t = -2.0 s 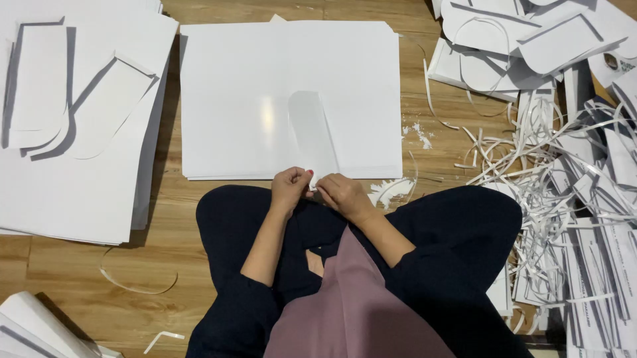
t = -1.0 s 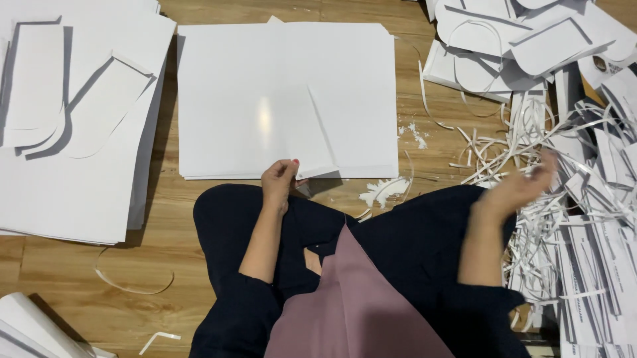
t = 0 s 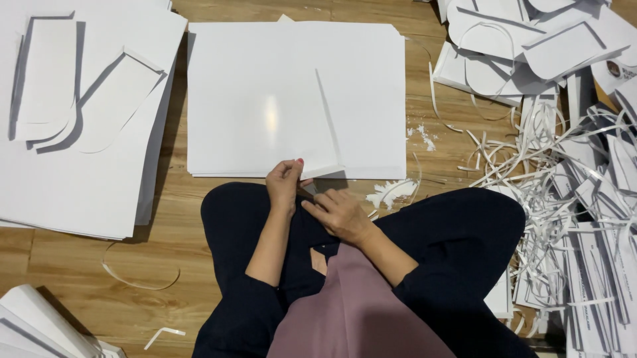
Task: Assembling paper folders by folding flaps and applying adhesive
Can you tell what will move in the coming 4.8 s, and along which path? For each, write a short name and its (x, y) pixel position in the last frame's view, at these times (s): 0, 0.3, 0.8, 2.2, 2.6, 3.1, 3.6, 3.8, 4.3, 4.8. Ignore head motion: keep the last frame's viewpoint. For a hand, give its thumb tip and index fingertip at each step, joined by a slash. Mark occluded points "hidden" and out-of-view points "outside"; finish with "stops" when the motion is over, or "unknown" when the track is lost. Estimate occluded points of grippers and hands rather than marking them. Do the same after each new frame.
white paper pocket flap: (309, 122) (308, 134) (342, 129) (351, 134) (353, 146) stops
left hand: (301, 160)/(302, 164) (308, 161)/(309, 169) (292, 147)/(291, 149) (306, 152)/(301, 149) (310, 159)/(305, 158) (309, 162)/(304, 161) stops
right hand: (316, 206)/(304, 198) (329, 173)/(326, 168) (398, 129)/(402, 125) (400, 144)/(412, 135) (398, 157)/(401, 151) stops

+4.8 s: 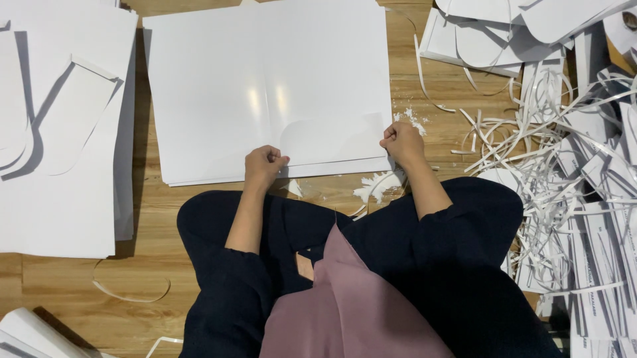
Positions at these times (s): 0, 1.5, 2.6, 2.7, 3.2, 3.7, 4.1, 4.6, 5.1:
white paper pocket flap: (332, 139) (329, 141) (332, 142) (332, 136) (323, 133) (321, 134) (413, 115) hidden hidden
white printed paper folder: (268, 89) (268, 89) (263, 92) (262, 90) (262, 95) (254, 92) (323, 82) (288, 71) (279, 80)
left hand: (286, 160)/(281, 161) (356, 149)/(353, 119) (307, 159)/(280, 131) (305, 158)/(281, 130) (249, 145)/(217, 134) (196, 156)/(172, 159) (241, 146)/(227, 137) (240, 125)/(251, 135) (247, 143)/(242, 139)
right hand: (384, 144)/(385, 139) (379, 143)/(386, 134) (343, 138)/(369, 110) (357, 134)/(383, 107) (371, 139)/(378, 128) (369, 140)/(381, 133) (473, 107)/(487, 104) (266, 177)/(258, 162) (300, 130)/(310, 95)

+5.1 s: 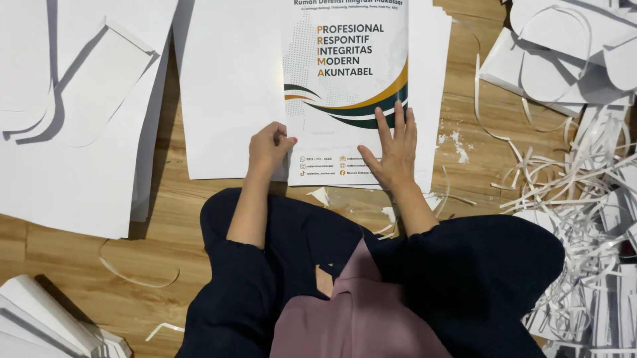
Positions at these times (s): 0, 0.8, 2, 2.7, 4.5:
left hand: (292, 141)/(286, 137) (293, 139)/(286, 137) (348, 173)/(346, 117) (336, 166)/(348, 120) (174, 105)/(124, 65)
right hand: (359, 143)/(378, 107) (357, 144)/(374, 109) (362, 146)/(380, 111) (402, 53)/(468, 17) unknown

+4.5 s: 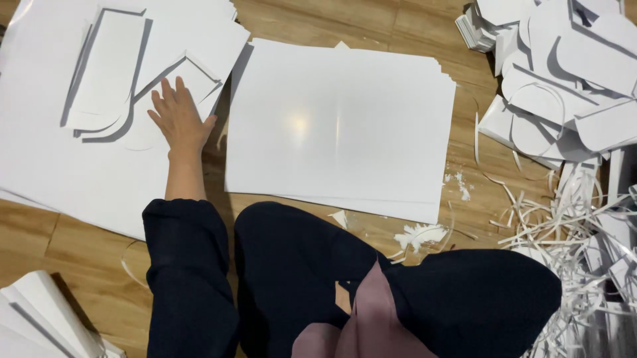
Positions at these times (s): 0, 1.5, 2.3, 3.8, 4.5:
white paper pocket flap: (171, 97) (366, 168) (376, 171) (381, 175) (392, 164)
left hand: (211, 118)/(178, 81) (354, 203)/(353, 203) (362, 211)/(360, 213) (365, 209)/(364, 213) (337, 178)/(326, 177)

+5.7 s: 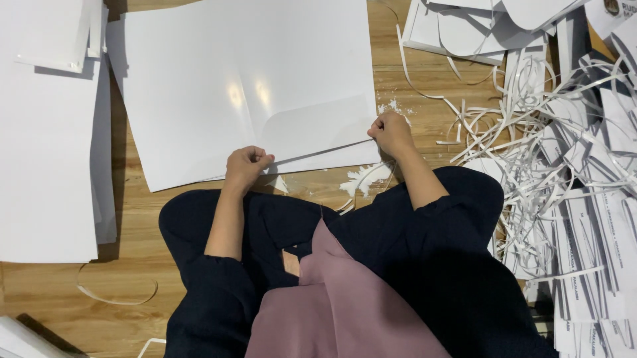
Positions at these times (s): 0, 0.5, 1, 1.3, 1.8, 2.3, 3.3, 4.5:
white paper pocket flap: (317, 128) (317, 128) (319, 129) (317, 130) (317, 130) (317, 131) (306, 134) (303, 134)
left hand: (272, 160)/(267, 162) (273, 160)/(268, 163) (272, 160)/(268, 162) (274, 161)/(268, 163) (273, 159)/(267, 162) (272, 160)/(268, 162) (340, 148)/(335, 121) (286, 166)/(269, 147)
right hand: (371, 131)/(373, 132) (371, 133)/(376, 132) (371, 134)/(376, 133) (371, 134)/(376, 134) (371, 135)/(376, 135) (372, 136)/(376, 135) (355, 142)/(365, 135) (393, 127)/(395, 126)

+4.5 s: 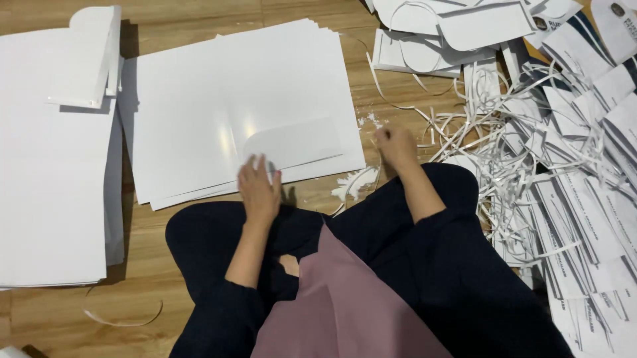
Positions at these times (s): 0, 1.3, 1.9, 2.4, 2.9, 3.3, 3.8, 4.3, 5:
white paper pocket flap: (293, 145) (292, 147) (291, 149) (285, 142) (285, 142) (285, 142) (285, 142) (313, 125) hidden
white printed paper folder: (231, 111) (229, 115) (228, 116) (226, 108) (226, 108) (226, 108) (225, 109) (250, 105) (245, 100)
small green pressing tool: hidden hidden (341, 165) (326, 144) (310, 138) (251, 175) (331, 208) stops
left hand: (280, 175)/(264, 159) (238, 195)/(219, 190) (338, 188)/(333, 143) (285, 160)/(291, 140) (287, 145)/(290, 141) (292, 140)/(292, 140) (248, 154)/(240, 140) (293, 157)/(275, 138) (218, 141)/(216, 145)
right hand: (373, 136)/(375, 135) (346, 167)/(351, 166) (335, 155)/(333, 152) (332, 151)/(331, 142) (315, 153)/(317, 146) (282, 198)/(283, 196) (332, 151)/(338, 149) (354, 113)/(358, 106) (269, 169)/(255, 152)

